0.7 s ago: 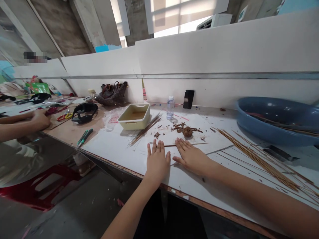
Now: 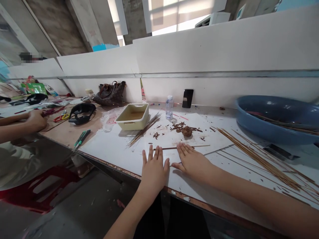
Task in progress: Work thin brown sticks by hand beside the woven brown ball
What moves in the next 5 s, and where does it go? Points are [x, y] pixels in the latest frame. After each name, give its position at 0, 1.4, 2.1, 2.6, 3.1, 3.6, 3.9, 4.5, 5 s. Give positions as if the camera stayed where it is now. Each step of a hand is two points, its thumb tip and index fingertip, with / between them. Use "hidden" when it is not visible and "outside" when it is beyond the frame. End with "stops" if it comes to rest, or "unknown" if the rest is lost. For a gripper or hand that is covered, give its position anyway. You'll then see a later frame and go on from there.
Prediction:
left hand: [166, 158]/[162, 147] [164, 154]/[159, 144] [165, 161]/[159, 152] [173, 162]/[169, 149] [170, 160]/[167, 148] stops

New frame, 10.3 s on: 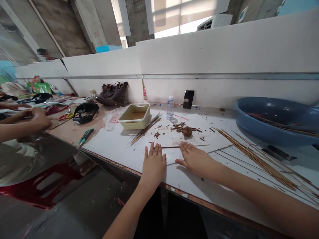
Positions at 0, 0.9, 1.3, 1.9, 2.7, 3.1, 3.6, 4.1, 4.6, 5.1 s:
left hand: [164, 154]/[160, 145] [163, 155]/[160, 146] [162, 153]/[160, 144] [172, 156]/[170, 143] [171, 157]/[168, 146] [171, 157]/[167, 146] [169, 154]/[166, 144] [169, 155]/[165, 146] [170, 155]/[165, 146] [170, 158]/[165, 148]
right hand: [175, 159]/[179, 144] [173, 161]/[178, 144] [174, 158]/[178, 143] [168, 158]/[170, 143] [170, 161]/[171, 145] [171, 161]/[172, 145] [170, 158]/[172, 143] [170, 160]/[173, 144] [172, 162]/[174, 145] [173, 163]/[176, 146]

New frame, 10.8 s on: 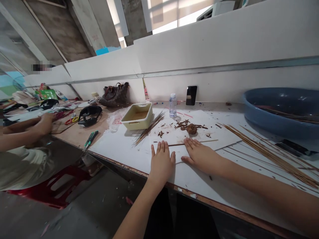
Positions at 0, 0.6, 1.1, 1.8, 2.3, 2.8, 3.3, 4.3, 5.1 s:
left hand: [173, 154]/[168, 144] [170, 159]/[171, 147] [167, 132]/[164, 119] [168, 132]/[160, 128] [168, 136]/[162, 133] [163, 135]/[161, 133] [166, 135]/[161, 132] [164, 132]/[162, 142] [165, 133]/[162, 139]

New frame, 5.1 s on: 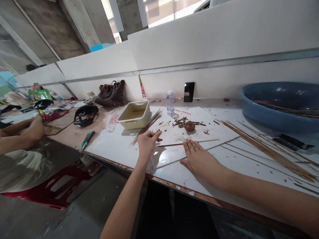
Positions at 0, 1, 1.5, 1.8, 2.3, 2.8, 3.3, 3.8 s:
left hand: [162, 131]/[160, 138] [160, 129]/[160, 136] [160, 129]/[158, 139] [158, 129]/[159, 130] [158, 128]/[159, 138] [162, 131]/[159, 140] [158, 135]/[162, 131] [178, 144]/[174, 152]

